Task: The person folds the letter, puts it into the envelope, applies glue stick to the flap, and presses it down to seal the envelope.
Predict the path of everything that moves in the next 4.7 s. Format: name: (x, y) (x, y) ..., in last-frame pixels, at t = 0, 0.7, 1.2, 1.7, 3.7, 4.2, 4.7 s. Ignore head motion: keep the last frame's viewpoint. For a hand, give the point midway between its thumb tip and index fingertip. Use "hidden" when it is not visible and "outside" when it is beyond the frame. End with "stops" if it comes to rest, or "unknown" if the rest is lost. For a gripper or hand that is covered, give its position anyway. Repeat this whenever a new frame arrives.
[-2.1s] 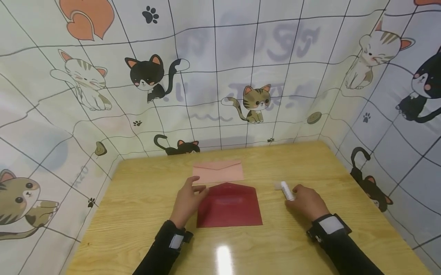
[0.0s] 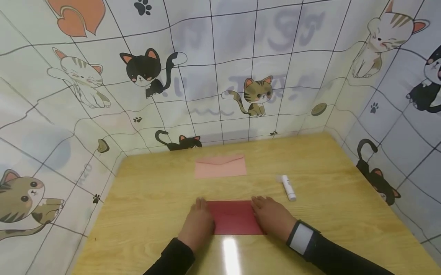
red envelope: (234, 218) (232, 212) (230, 206) (230, 205) (223, 190) (222, 195) (222, 195)
left hand: (213, 214) (224, 212) (233, 209) (235, 209) (217, 197) (229, 198) (250, 205)
right hand: (255, 210) (258, 208) (236, 206) (241, 208) (246, 196) (295, 185) (289, 197)

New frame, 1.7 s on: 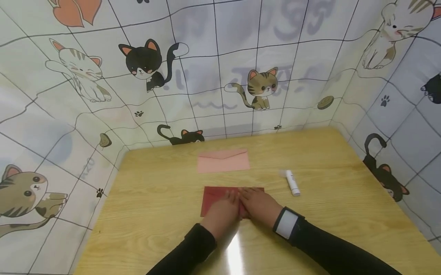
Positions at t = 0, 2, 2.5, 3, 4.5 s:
red envelope: (233, 202) (226, 186) (224, 191) stops
white glue stick: (292, 183) (292, 183) (292, 183) (292, 190) (239, 187)
clear glue stick cap: (283, 173) (283, 173) (283, 173) (283, 173) (259, 170)
left hand: (238, 205) (220, 193) (231, 194) (254, 202) (247, 188)
right hand: (244, 204) (249, 192) (300, 181) (293, 193) (262, 173)

